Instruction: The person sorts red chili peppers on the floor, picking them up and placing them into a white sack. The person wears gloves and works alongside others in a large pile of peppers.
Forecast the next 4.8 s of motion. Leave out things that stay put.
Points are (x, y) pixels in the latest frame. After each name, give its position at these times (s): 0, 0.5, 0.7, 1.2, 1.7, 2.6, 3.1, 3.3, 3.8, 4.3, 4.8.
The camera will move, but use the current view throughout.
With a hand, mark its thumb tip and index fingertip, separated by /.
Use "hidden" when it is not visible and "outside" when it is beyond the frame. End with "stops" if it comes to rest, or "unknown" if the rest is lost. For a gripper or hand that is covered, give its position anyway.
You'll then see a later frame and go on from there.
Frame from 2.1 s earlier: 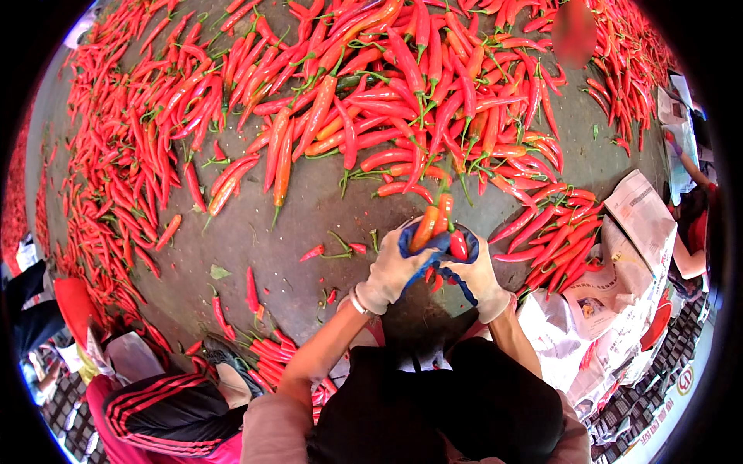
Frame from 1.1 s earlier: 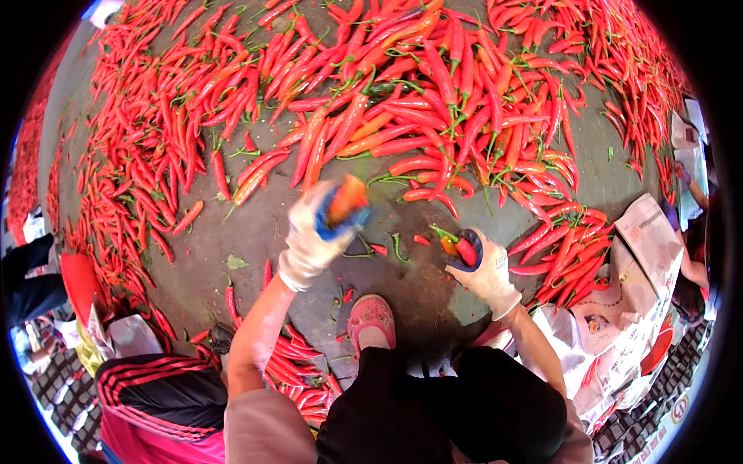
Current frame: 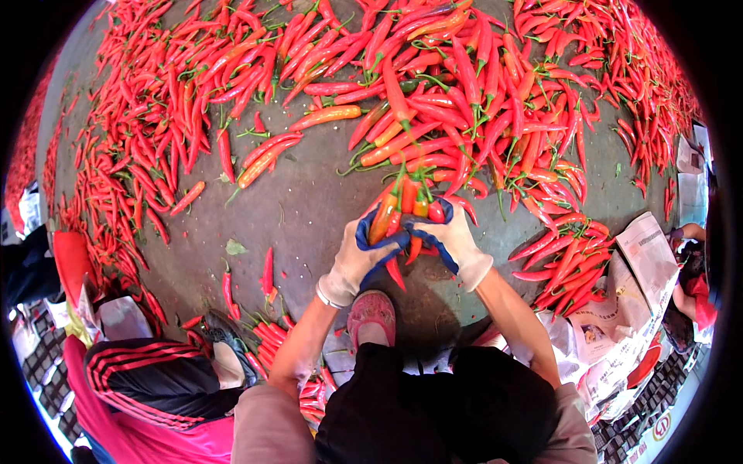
bunch of red and orange chili peppers: (388, 218) (347, 212) (397, 209) (305, 219) (288, 239) (381, 188) (330, 238) (341, 232) (331, 171) (366, 226) (330, 171)
small bunch of orange-red chili peppers: hidden hidden hidden (411, 232) (580, 276) (453, 261) (479, 265) (475, 262) (474, 245) (485, 264) (451, 273)
curved red chili pepper: (460, 203) (460, 203) (460, 203) (460, 203) (460, 203) (460, 203) (460, 203) (435, 256) (432, 333) stops
left hand: (404, 245)/(400, 213) (374, 233)/(370, 208) (390, 226)/(391, 193) (326, 222)/(322, 210) (309, 240)/(303, 229) (378, 208)/(362, 182) (328, 251)/(333, 225) (336, 230)/(348, 209) (341, 186)/(342, 166) (372, 240)/(369, 213) (346, 182)/(341, 167)
right hand: (412, 227)/(418, 202) (567, 276)/(562, 265) (581, 285)/(571, 274) (415, 252)/(429, 223) (558, 278)/(580, 268) (439, 280)/(443, 243) (477, 265)/(471, 246) (484, 251)/(466, 238) (455, 250)/(466, 217) (470, 272)/(479, 231) (434, 279)/(443, 246)

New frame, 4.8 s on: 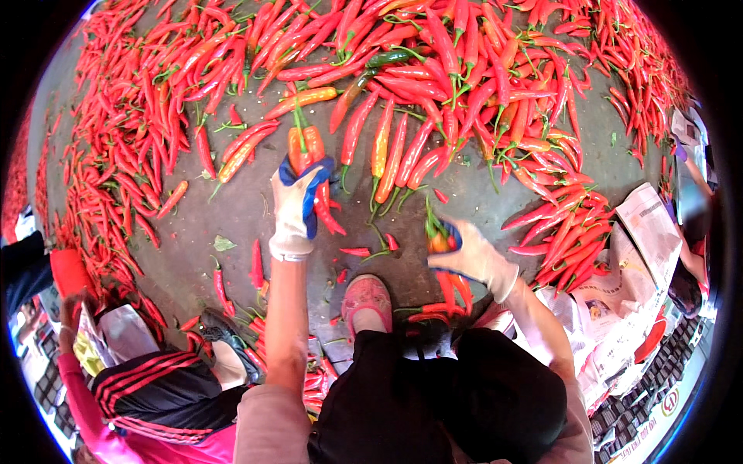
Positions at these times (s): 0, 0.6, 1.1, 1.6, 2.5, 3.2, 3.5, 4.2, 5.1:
bunch of red and orange chili peppers: (308, 157) (387, 228) (380, 222) (379, 244) (376, 227) (334, 272) (275, 248) (378, 246) (438, 258)
small bunch of orange-red chili peppers: (445, 253) (412, 205) (412, 287) (420, 284) (428, 262) (396, 211) (415, 290) (444, 214) (468, 270)
left hand: (325, 166)/(319, 152) (400, 237)/(394, 216) (362, 249)/(376, 215) (352, 252)/(383, 224) (355, 246)/(372, 210) (319, 288)/(327, 250) (298, 266)/(287, 227) (383, 254)/(384, 232) (447, 273)/(452, 256)
right hand: (427, 260)/(434, 225) (402, 216)/(387, 170) (414, 260)/(407, 259) (428, 256)/(423, 259) (440, 242)/(435, 239) (371, 225)/(377, 187) (422, 297)/(421, 269) (429, 211)/(447, 193) (459, 251)/(454, 247)

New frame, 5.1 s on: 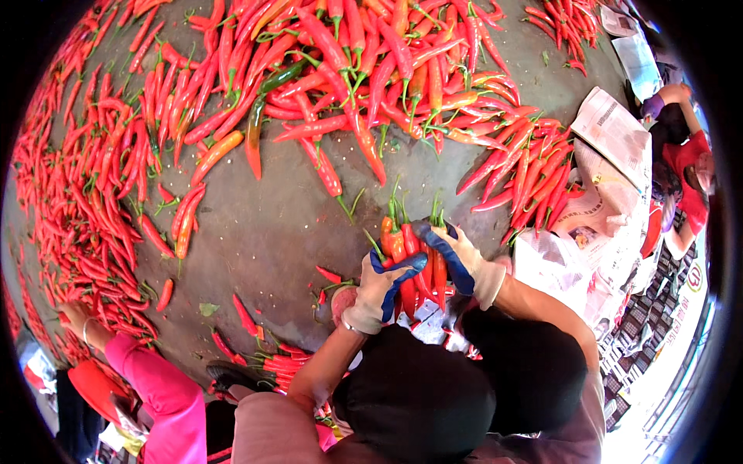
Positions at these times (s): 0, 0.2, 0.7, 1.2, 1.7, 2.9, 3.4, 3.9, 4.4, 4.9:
bunch of red and orange chili peppers: (402, 249) (410, 227) (437, 223) (395, 216) (376, 193) (587, 260) (574, 249) (582, 252) (582, 252) hidden
small bunch of orange-red chili peppers: (437, 249) (450, 222) (455, 229) hidden hidden hidden hidden hidden hidden hidden
left hand: (416, 260)/(416, 241) (436, 254)/(423, 216) (435, 239)/(433, 195) (365, 231)/(357, 208) (350, 221)/(317, 180) (592, 253)/(600, 247) (566, 258)/(566, 250) (568, 260)/(567, 255) (600, 174)/(607, 147) (337, 185)/(300, 162)
right hand: (421, 235)/(416, 231) (433, 228)/(435, 209) (433, 247)/(452, 196) (423, 240)/(447, 190) (416, 229)/(438, 182) (595, 310)/(585, 298) (559, 290)/(567, 278) (583, 275)/(587, 267) (604, 262)/(612, 248) (425, 246)/(422, 221)

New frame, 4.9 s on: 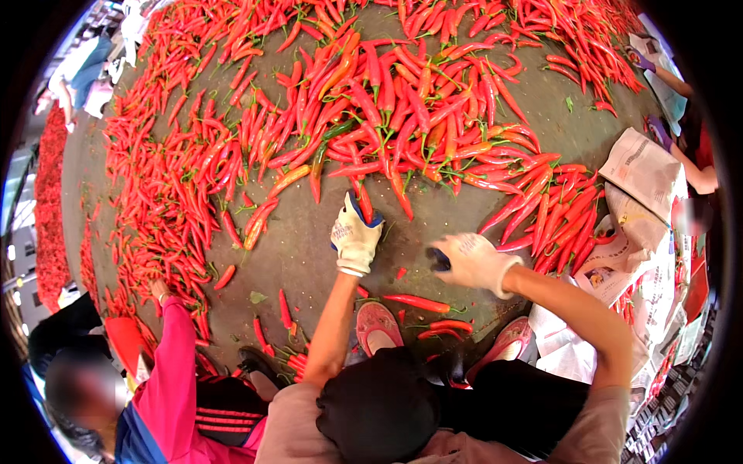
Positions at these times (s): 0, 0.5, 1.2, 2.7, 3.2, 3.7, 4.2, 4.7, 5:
bunch of red chili peppers: hidden hidden (377, 139) (380, 181) (355, 180) (382, 154) (359, 214) (402, 225) (390, 251)
long red chili pepper: (365, 203) (444, 239) hidden hidden hidden hidden hidden hidden hidden
handful of red chili peppers: hidden hidden hidden (426, 174) (458, 165) (473, 148) (450, 138) (568, 200) hidden
left hand: (377, 219)/(351, 197) (368, 242)/(359, 217) (396, 147)/(370, 128) (400, 182)/(384, 163) (361, 178)/(361, 154) (386, 164)/(390, 139) (370, 215)/(367, 190) (384, 235)/(397, 210) (380, 263)/(388, 236)
right hand: (436, 271)/(438, 252) (458, 262)/(461, 232) (378, 125)/(390, 107) (418, 162)/(422, 159) (468, 170)/(455, 140) (459, 163)/(459, 146) (449, 150)/(445, 131) (548, 201)/(556, 192) (428, 217)/(442, 192)

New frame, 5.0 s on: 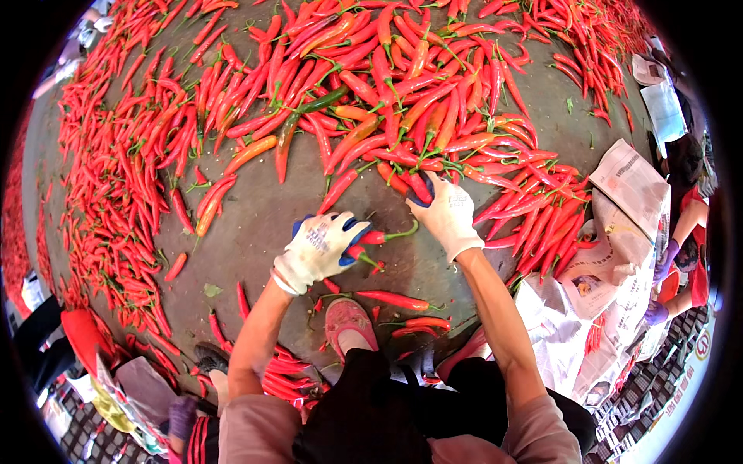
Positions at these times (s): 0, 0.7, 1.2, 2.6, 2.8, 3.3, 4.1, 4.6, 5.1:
bunch of red chili peppers: (365, 242) (333, 207) (325, 203) (319, 218) (313, 193) (373, 162) (367, 196) (391, 231) (387, 235)
small bunch of red chili peppers: (416, 186) (411, 224) (408, 182) (425, 160) (407, 152) (427, 206) (439, 226) (430, 250) (420, 246)
left hand: (352, 256)/(363, 226) (337, 228)/(324, 205) (324, 209)/(337, 193) (325, 223)/(338, 208) (320, 197)/(322, 175) (373, 183)/(368, 151) (352, 218)/(353, 186) (394, 250)/(386, 222) (378, 255)/(369, 213)
right hand: (410, 205)/(426, 178) (409, 240)/(422, 203) (396, 201)/(417, 152) (429, 167)/(428, 131) (428, 151)/(405, 133) (434, 195)/(422, 190) (427, 249)/(442, 208) (419, 251)/(423, 245) (399, 250)/(392, 238)

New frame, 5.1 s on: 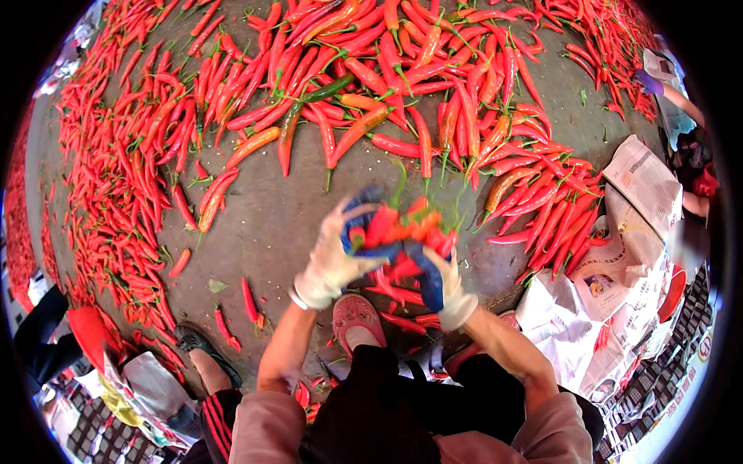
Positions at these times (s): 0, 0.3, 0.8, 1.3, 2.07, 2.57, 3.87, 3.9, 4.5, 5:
bunch of red chili peppers: (401, 230) (377, 135) (393, 189) (387, 224) (414, 229) (616, 304) (569, 356) (570, 355) (577, 341) hidden
small bunch of red chili peppers: (434, 241) (408, 139) (423, 186) (414, 218) (461, 230) (634, 328) hidden hidden hidden hidden
left hand: (391, 252)/(381, 207) (371, 149)/(364, 130) (381, 206)/(384, 188) (376, 243)/(372, 214) (382, 251)/(392, 233) (612, 337)/(609, 291) (602, 370)/(592, 365) (601, 372)/(591, 366) (578, 306)/(573, 265) (415, 185)/(420, 156)
right hand: (412, 245)/(405, 233) (395, 144)/(383, 139) (401, 191)/(407, 185) (397, 227)/(389, 224) (460, 246)/(450, 238) (636, 341)/(631, 319) (571, 378)/(578, 368) (575, 374)/(582, 365) (590, 352)/(598, 342) (540, 271)/(545, 229)

